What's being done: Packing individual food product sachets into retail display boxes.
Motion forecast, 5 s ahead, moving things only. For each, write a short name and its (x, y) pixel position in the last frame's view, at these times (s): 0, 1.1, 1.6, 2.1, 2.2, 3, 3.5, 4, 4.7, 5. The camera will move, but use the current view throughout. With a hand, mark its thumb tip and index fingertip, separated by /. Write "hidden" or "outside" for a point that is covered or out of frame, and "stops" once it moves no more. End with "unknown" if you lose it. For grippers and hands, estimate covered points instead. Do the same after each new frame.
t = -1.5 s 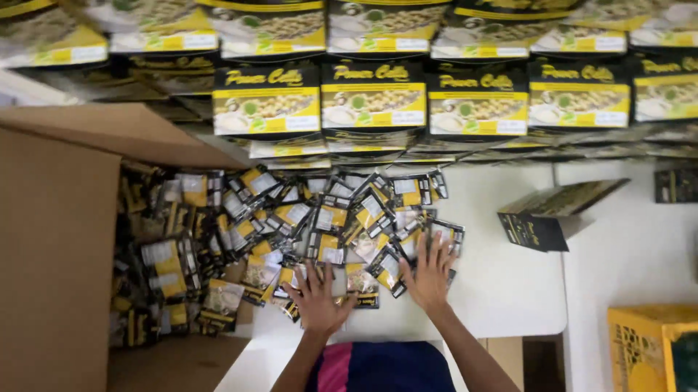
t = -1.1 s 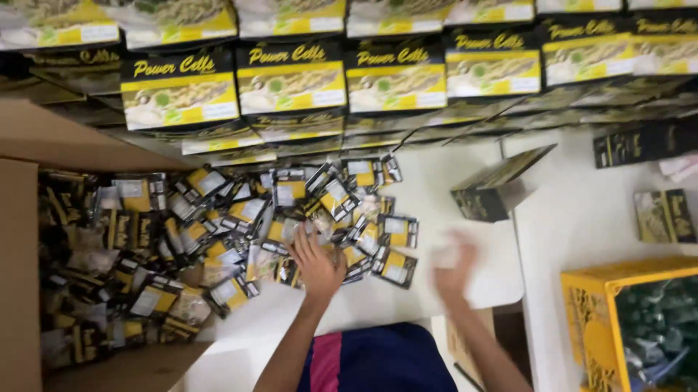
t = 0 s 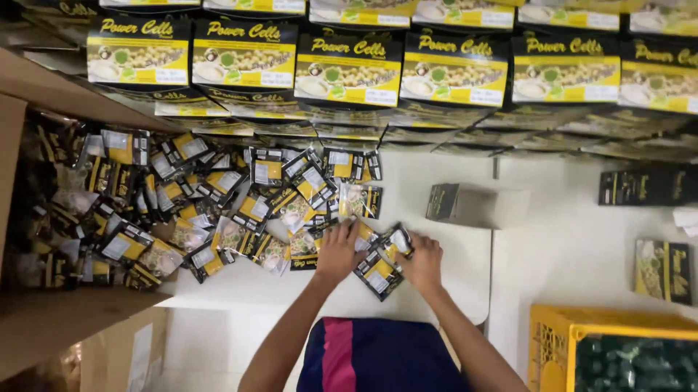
black and yellow sachet: (397, 242) (430, 254) (457, 280) hidden hidden hidden hidden hidden hidden hidden
black and yellow sachet: (362, 237) (377, 244) (401, 260) hidden hidden hidden hidden hidden hidden hidden
black and yellow sachet: (378, 274) (378, 274) (378, 274) (378, 274) (378, 274) (377, 274) (407, 274) (417, 267) (552, 241) hidden
black and yellow sachet: hidden (332, 243) (332, 243) (332, 243) (332, 243) (334, 247) (376, 261) (372, 262) (478, 221) hidden
left hand: (365, 254)/(355, 218) (390, 276)/(387, 242) (396, 269)/(400, 253) (464, 235)/(459, 230) (457, 240)/(456, 231) (348, 258)/(343, 236) (370, 252)/(369, 249) (384, 291)/(382, 256) (483, 246)/(490, 222) (463, 228)/(457, 225)
right hand: (399, 254)/(409, 233) (410, 266)/(428, 241) (459, 287)/(463, 275) (490, 229)/(484, 220) (483, 226)/(480, 224) (388, 294)/(384, 268) (407, 276)/(421, 257) (396, 286)/(410, 257) (573, 262)/(582, 243) (515, 236)/(505, 218)

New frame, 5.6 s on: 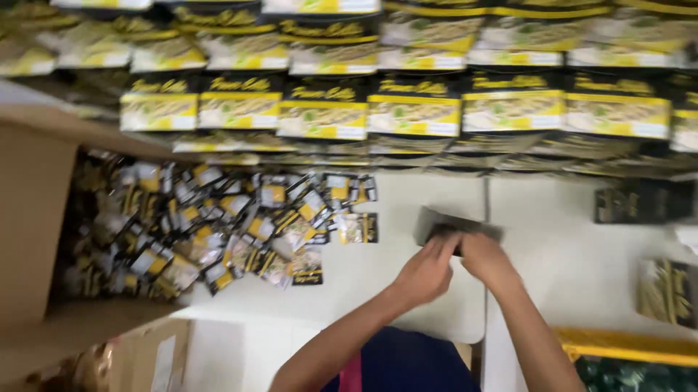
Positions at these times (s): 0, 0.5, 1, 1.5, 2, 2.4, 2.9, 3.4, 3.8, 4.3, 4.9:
open black display box: (453, 229) (454, 233) (454, 233) (454, 233) (452, 230) (450, 235) (450, 235) (450, 235) (450, 235) (461, 231) (434, 222)
black and yellow sachet: (306, 267) (329, 271) (355, 279) (473, 248) hidden hidden hidden hidden hidden hidden hidden
black and yellow sachet: (357, 228) (374, 245) (412, 299) (542, 300) hidden hidden hidden hidden hidden hidden hidden
black and yellow sachet: (340, 187) (340, 187) (340, 187) (340, 187) (340, 187) (343, 185) (380, 285) (375, 287) (441, 297) hidden hidden
black and yellow sachet: (365, 188) (365, 188) (365, 188) (365, 188) (365, 188) (368, 188) (401, 284) (402, 289) (480, 312) hidden hidden
left hand: (442, 267)/(445, 237) (340, 295)/(332, 272) (351, 306)/(362, 274) (460, 275)/(473, 251) (450, 256)/(453, 231) (362, 200)/(356, 176) (376, 271)/(378, 264) (372, 317)/(374, 270) (418, 309)/(440, 284) (450, 242)/(448, 235) (316, 222)/(310, 202)
right hand: (457, 249)/(457, 246) (354, 267)/(359, 254) (406, 313)/(412, 279) (525, 301)/(531, 283) (458, 245)/(459, 244) (440, 280)/(442, 253) (394, 279)/(404, 271) (390, 308)/(403, 277) (497, 331)/(489, 313) (472, 243)/(466, 235) (351, 248)/(352, 233)

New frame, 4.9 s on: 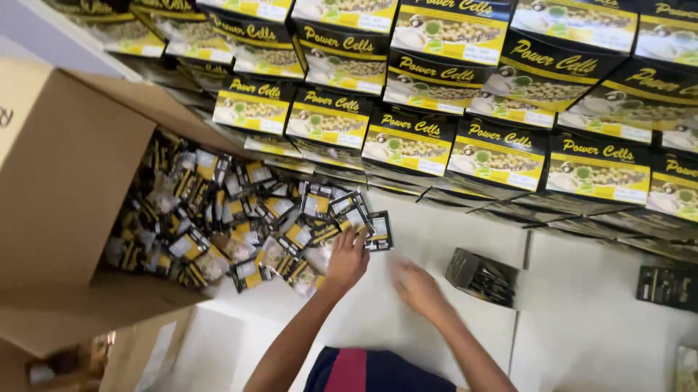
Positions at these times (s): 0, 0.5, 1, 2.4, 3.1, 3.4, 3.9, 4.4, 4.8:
open black display box: (482, 277) (482, 277) (482, 277) (491, 280) (480, 254) (482, 277) stops
black and yellow sachet: (377, 231) (396, 282) (419, 333) (514, 278) hidden hidden hidden hidden hidden
black and yellow sachet: (349, 232) (363, 265) (391, 290) hidden hidden hidden hidden hidden hidden
black and yellow sachet: hidden (356, 237) (356, 237) (356, 237) (356, 237) (356, 237) (381, 315) (420, 342) (425, 326)
black and yellow sachet: hidden (329, 243) (329, 243) (329, 243) (329, 243) (328, 242) (346, 275) (375, 289) (397, 311)
left hand: (366, 252)/(364, 231) (368, 274)/(373, 260) (397, 317)/(399, 284) (497, 297)/(492, 281) (467, 295)/(478, 273) (336, 265)/(331, 243) (354, 321)/(354, 291) (370, 332)/(381, 303) (408, 334)/(411, 303)
right hand: (399, 287)/(401, 271) (404, 304)/(405, 294) (416, 333)/(441, 313) (540, 299)/(534, 283) (487, 276)/(493, 253) (361, 274)/(362, 251) (396, 321)/(393, 306) (416, 345)/(440, 331) (404, 346)/(427, 319)

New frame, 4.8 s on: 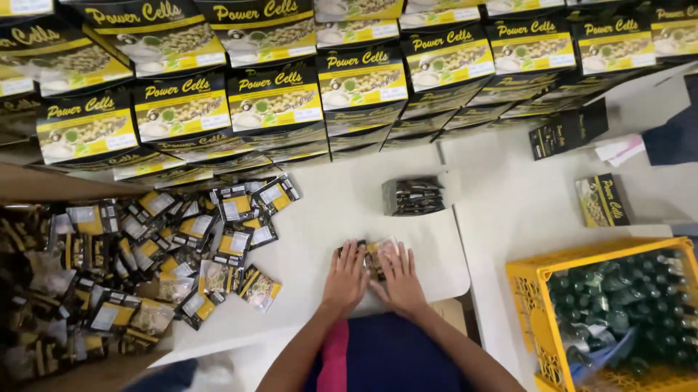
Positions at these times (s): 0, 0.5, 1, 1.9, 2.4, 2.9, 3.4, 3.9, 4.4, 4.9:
open black display box: (413, 196) (413, 196) (413, 196) (398, 182) (405, 191) stops
black and yellow sachet: (383, 259) (395, 277) (485, 206) hidden hidden hidden hidden hidden hidden hidden
black and yellow sachet: (352, 259) (349, 253) (426, 195) hidden hidden hidden hidden hidden hidden hidden
black and yellow sachet: (277, 195) (277, 195) (277, 195) (277, 195) (277, 195) (313, 221) (369, 281) (365, 249) (369, 247) (391, 267)
black and yellow sachet: (260, 231) (260, 231) (260, 231) (260, 231) (321, 250) (319, 262) (325, 275) (323, 269) (324, 267) (313, 259)
left hand: (368, 273)/(357, 245) (355, 270)/(357, 247) (427, 215)/(440, 186) (345, 219)/(343, 207) (336, 272)/(330, 250) (314, 281)/(300, 257) (314, 271)/(312, 259) (325, 264)/(305, 241) (343, 281)/(327, 251) (326, 277)/(319, 255)
right hand: (369, 285)/(377, 251) (397, 291)/(400, 256) (500, 218)/(496, 196) (410, 175)/(398, 162) (323, 246)/(317, 227) (311, 242)/(309, 223) (359, 277)/(359, 245) (365, 280)/(366, 247) (366, 266)/(361, 237) (392, 258)/(393, 256)

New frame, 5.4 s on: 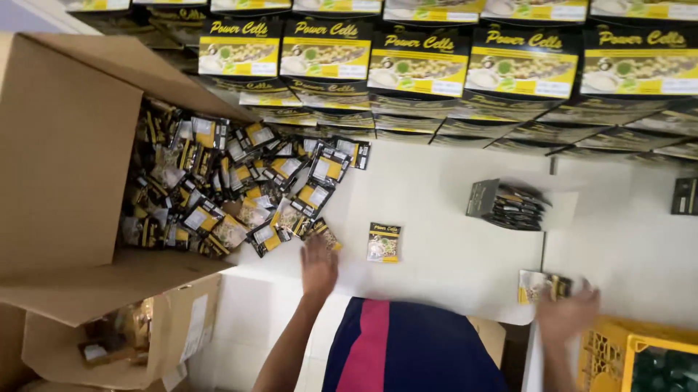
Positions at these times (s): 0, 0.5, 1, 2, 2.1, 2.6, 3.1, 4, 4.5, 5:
black and yellow sachet: (383, 242) (376, 251) (411, 257) (415, 247) stops
black and yellow sachet: (321, 236) (427, 256) (457, 270) (485, 273) (507, 275) stops
left hand: (335, 252)/(318, 234) (387, 267)/(373, 237) (416, 279)/(412, 246) (432, 280)/(425, 244) (450, 276)/(443, 246) (501, 250)/(508, 227) (501, 248)/(506, 226) stops
right hand: (532, 284)/(561, 277) (408, 278)/(411, 251) (442, 286)/(457, 260) (473, 280)/(485, 259) (501, 271)/(516, 254) (525, 250)/(532, 233) (524, 247)/(530, 233) (530, 242)/(531, 230) (526, 246)/(527, 232) (529, 243)/(534, 227)

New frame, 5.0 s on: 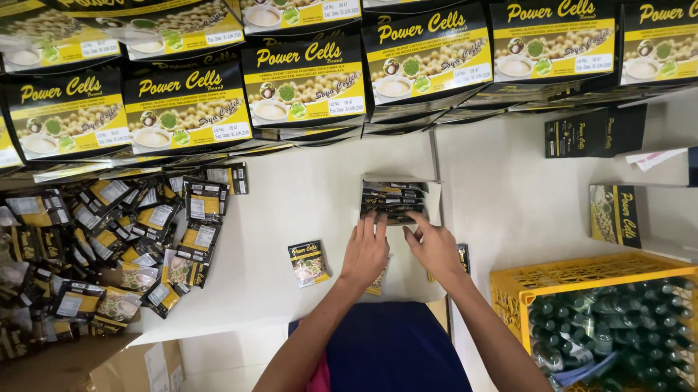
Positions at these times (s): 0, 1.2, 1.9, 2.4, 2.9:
black and yellow sachet: (376, 284) (376, 284) (376, 284) (376, 284) (366, 265)
left hand: (382, 242)/(381, 214) (387, 244)/(386, 211) (387, 240)/(389, 207) (397, 240)/(397, 203) (334, 277)/(316, 248)
right hand: (405, 231)/(408, 212) (405, 227)/(403, 213) (404, 229)/(401, 214) (406, 230)/(404, 214) (349, 289)/(351, 256)

